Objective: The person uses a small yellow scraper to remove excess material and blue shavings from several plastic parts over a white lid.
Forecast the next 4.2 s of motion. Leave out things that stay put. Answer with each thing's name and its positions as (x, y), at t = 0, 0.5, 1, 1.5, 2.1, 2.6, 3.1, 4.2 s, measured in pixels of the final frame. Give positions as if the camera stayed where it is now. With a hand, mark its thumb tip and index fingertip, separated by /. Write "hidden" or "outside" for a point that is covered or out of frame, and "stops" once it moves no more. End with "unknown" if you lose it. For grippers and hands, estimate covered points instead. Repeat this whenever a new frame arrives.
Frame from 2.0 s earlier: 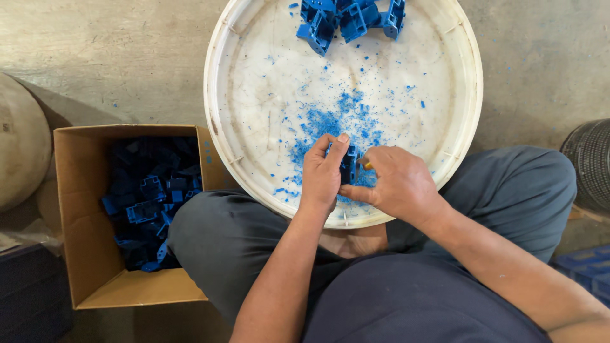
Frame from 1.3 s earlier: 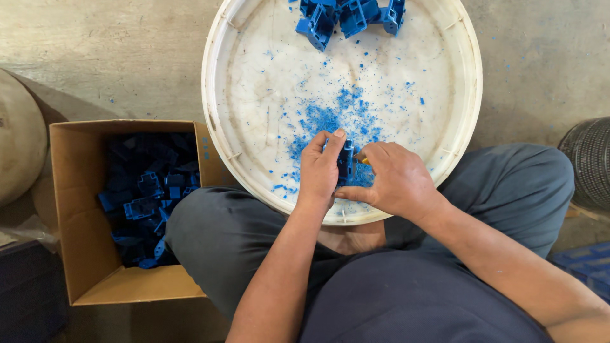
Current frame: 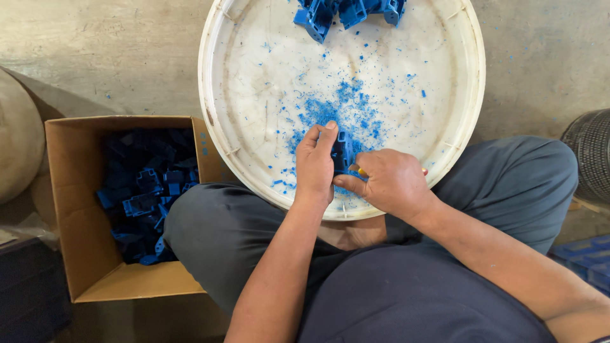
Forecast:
small yellow scraper: (360, 171) (365, 158) (364, 161) (365, 165) (364, 139) (358, 149) (375, 159) (362, 160)
left hand: (331, 125)/(334, 139) (313, 130)/(320, 134) (316, 129)/(323, 137) (318, 129)/(326, 136) (329, 126)/(333, 140) (336, 127)/(336, 141) (324, 119)/(326, 138) (332, 118)/(334, 138)
right hand: (337, 183)/(364, 175) (339, 173)/(368, 167) (340, 167)/(364, 169) (342, 166)/(366, 174) (369, 137)/(378, 136) (359, 149)/(373, 147) (352, 176)/(362, 152) (339, 177)/(357, 155)

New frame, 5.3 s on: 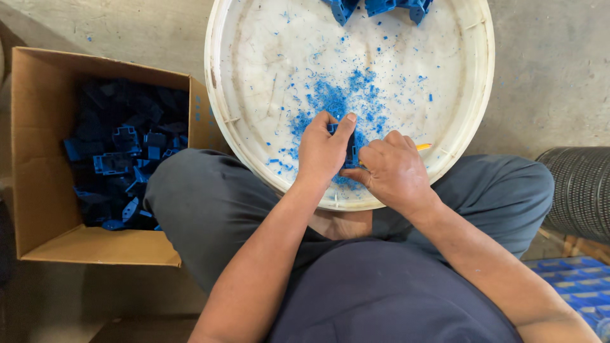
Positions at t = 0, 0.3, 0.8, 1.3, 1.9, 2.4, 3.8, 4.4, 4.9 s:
blue plastic part: (350, 148) (348, 147) (346, 146) (350, 148) (351, 144) (357, 146) (351, 148) (356, 151) (363, 159)
small yellow scraper: (365, 165) (368, 164) (366, 173) (377, 162) (376, 152) (381, 163) (357, 172) (371, 163) (368, 171)
left hand: (353, 116)/(338, 136) (352, 112)/(344, 130) (347, 110)/(343, 127) (350, 121)/(348, 136) (347, 121)/(342, 134) (347, 126)/(353, 134) (346, 127)/(343, 132) (346, 130)/(346, 138) (355, 139)/(354, 143)
right hand: (346, 180)/(368, 169) (343, 177)/(371, 167) (344, 186)/(365, 175) (357, 165)/(355, 160) (353, 155)/(365, 136) (363, 149)/(364, 141) (365, 180)/(341, 172) (382, 182)/(367, 157) (379, 187)/(359, 170)

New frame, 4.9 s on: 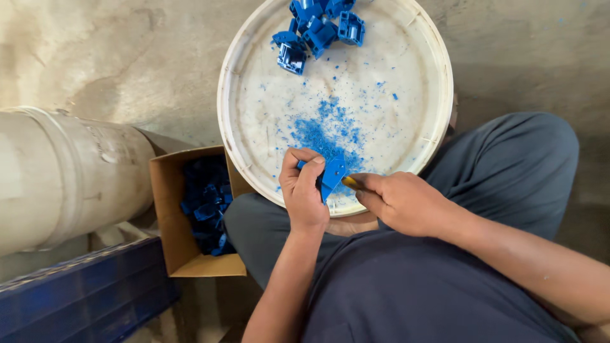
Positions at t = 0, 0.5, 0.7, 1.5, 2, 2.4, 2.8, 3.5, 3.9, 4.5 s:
small yellow scraper: (353, 182) (360, 183) (357, 187) (353, 191) (355, 185) (355, 193) (357, 191) (368, 178) (355, 189) (352, 201)
left hand: (318, 161)/(315, 165) (325, 163)/(320, 165) (323, 162)/(319, 164) (324, 162)/(320, 164) (325, 162)/(321, 166) (328, 163)/(322, 167) (322, 165)/(319, 166) (321, 161)/(323, 150) (323, 157)/(319, 162) (324, 161)/(320, 163)
right hand: (361, 196)/(350, 183) (365, 197)/(356, 179) (360, 198)/(352, 188) (359, 203)/(348, 190) (361, 197)/(353, 183) (361, 202)/(351, 189) (364, 204)/(351, 186) (365, 176)/(350, 170) (358, 199)/(353, 186) (359, 211)/(351, 199)

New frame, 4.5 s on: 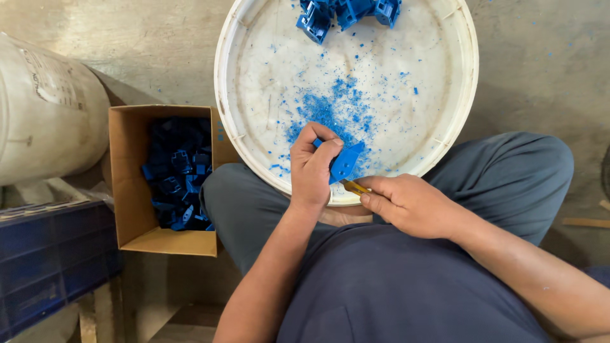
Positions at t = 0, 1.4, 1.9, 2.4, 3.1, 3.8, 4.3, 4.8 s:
blue plastic part: (344, 161) (341, 164) (339, 163) (343, 137) (342, 157) (324, 175) stops
small yellow scraper: (358, 189) (363, 170) (359, 173) (387, 168) (366, 159) (351, 180) (344, 187) (341, 187)
left hand: (337, 143)/(333, 144) (333, 147)/(328, 147) (330, 145)/(325, 148) (343, 146)/(340, 147) (323, 157)/(331, 145) (339, 200)/(338, 164) (333, 202)/(340, 169) (337, 203)/(340, 172)
right hand: (366, 199)/(355, 187) (373, 185)/(362, 165) (369, 189)/(358, 170) (384, 177)/(385, 164) (362, 170)/(366, 174) (358, 185)/(354, 177) (348, 192)/(349, 184) (345, 192)/(348, 182)

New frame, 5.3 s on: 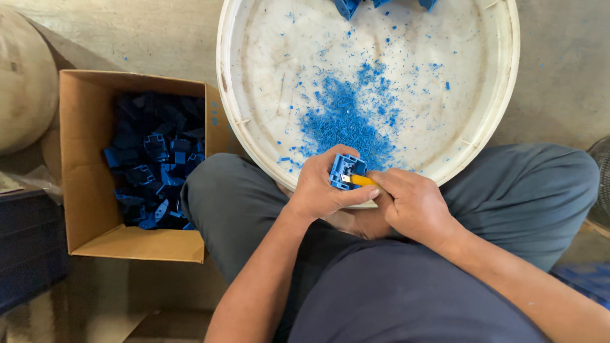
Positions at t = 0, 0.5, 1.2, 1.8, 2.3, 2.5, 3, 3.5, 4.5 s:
small yellow scraper: (362, 180) (365, 181) (368, 173) (372, 185) stops
left hand: (375, 193)/(359, 164) (379, 195)/(359, 167) (379, 187)/(354, 155) (372, 203)/(361, 165) (373, 201)/(361, 165) (373, 200)/(361, 164) (374, 194)/(360, 166) (365, 186)/(359, 159) (362, 188)/(366, 162)
right hand: (374, 192)/(370, 175) (375, 191)/(369, 177) (377, 183)/(370, 174) (378, 192)/(376, 181) (377, 191)/(374, 183) (378, 191)/(376, 183) (378, 191)/(374, 181) (383, 181)/(380, 183) (379, 183)/(381, 187)

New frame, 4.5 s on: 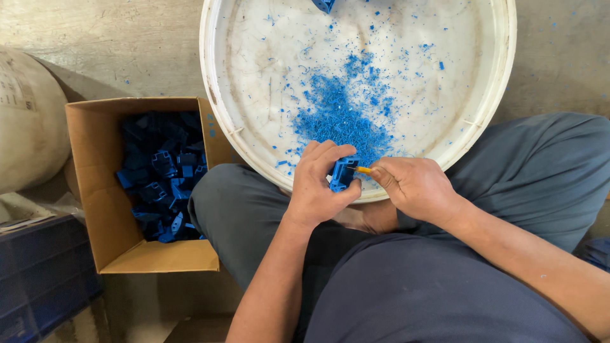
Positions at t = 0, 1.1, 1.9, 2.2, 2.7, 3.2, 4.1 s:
left hand: (354, 179)/(353, 153) (353, 179)/(352, 153) (364, 180)/(347, 155) (371, 176)/(348, 153) (374, 182)/(347, 152) (374, 181)/(347, 156) (366, 178)/(343, 152)
right hand: (372, 172)/(377, 176) (369, 174)/(374, 176) (370, 177)/(363, 156) (371, 174)/(361, 158) (368, 168)/(370, 174) (371, 176)/(370, 178) (366, 175)/(361, 167)

